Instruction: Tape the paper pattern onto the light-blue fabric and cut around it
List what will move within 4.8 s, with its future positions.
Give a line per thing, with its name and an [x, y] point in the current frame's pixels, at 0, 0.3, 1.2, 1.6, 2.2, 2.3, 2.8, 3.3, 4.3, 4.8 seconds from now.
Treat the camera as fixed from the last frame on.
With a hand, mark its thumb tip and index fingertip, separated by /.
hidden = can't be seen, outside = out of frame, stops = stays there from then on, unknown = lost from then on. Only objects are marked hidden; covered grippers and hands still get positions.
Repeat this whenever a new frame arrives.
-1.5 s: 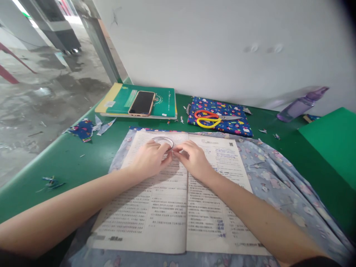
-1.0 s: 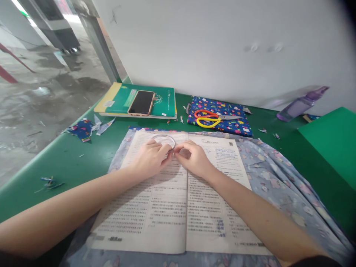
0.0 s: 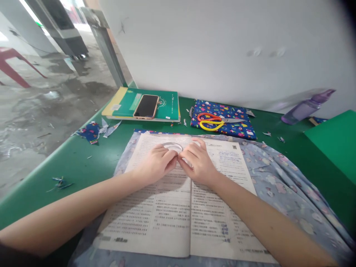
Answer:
white tape roll: [172, 149] [178, 151] [181, 106] [180, 117] stops
small piece of white tape: hidden hidden [177, 166] [179, 153] [174, 152] [174, 152] [175, 159] [168, 153] [135, 133] [137, 133]
left hand: [176, 156]/[173, 162] [176, 156]/[177, 160] [179, 117]/[183, 114] [171, 140]/[177, 137] [170, 154]/[169, 147] [170, 154]/[169, 147] [173, 159]/[172, 152] [167, 152]/[170, 154] [132, 136]/[134, 132] [135, 135]/[132, 133]
right hand: [181, 158]/[180, 162] [183, 161]/[180, 164] [177, 169]/[175, 169] [182, 157]/[177, 154] [182, 157]/[173, 154] [182, 157]/[174, 154] [179, 159]/[179, 161] [182, 158]/[182, 163] [185, 153]/[180, 150] [186, 153]/[181, 150]

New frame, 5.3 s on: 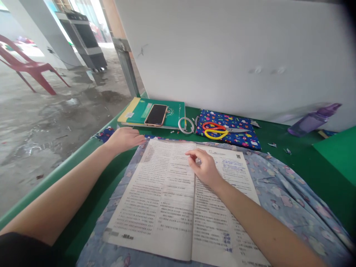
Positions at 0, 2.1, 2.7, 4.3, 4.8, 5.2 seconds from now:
left hand: [146, 140]/[140, 141] [144, 137]/[146, 137] [148, 137]/[148, 134] unknown

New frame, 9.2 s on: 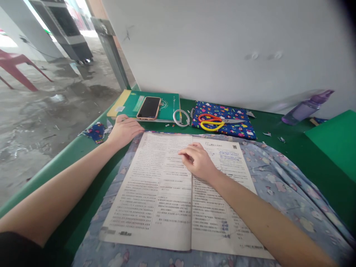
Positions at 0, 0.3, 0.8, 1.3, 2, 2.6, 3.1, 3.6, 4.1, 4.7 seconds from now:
left hand: [143, 129]/[144, 131] [142, 131]/[143, 129] [139, 130]/[140, 128] [143, 132]/[144, 132] [143, 131]/[145, 127] [141, 129]/[143, 126] [139, 130]/[141, 124] [140, 131]/[141, 124] [141, 133]/[142, 127] [142, 134]/[143, 128]
right hand: [184, 156]/[179, 157] [184, 156]/[179, 157] [184, 156]/[179, 158] [175, 159]/[171, 160] [146, 136]/[144, 135] [149, 136]/[144, 134] [150, 136]/[143, 131] [142, 135]/[143, 136] [144, 133]/[145, 136] [145, 136]/[146, 137]

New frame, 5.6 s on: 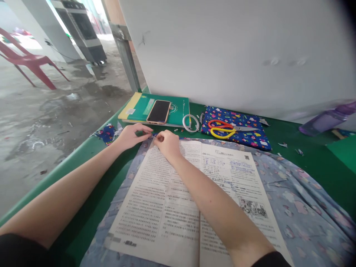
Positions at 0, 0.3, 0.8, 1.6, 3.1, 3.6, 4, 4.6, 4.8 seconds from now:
right hand: [156, 140]/[156, 141] [157, 139]/[158, 142] [156, 140]/[158, 142] [155, 138]/[157, 141] [156, 138]/[152, 138] [163, 133]/[159, 135] [155, 135]/[155, 130] [156, 134]/[154, 134] [154, 134]/[154, 133]

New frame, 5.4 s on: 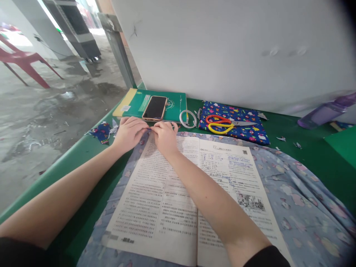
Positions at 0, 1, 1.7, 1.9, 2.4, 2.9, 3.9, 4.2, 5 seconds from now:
left hand: [145, 129]/[148, 128] [147, 131]/[148, 132] [149, 133]/[148, 134] [149, 133]/[148, 134] [149, 133]/[149, 134] [148, 131]/[148, 131] [149, 133]/[148, 135] stops

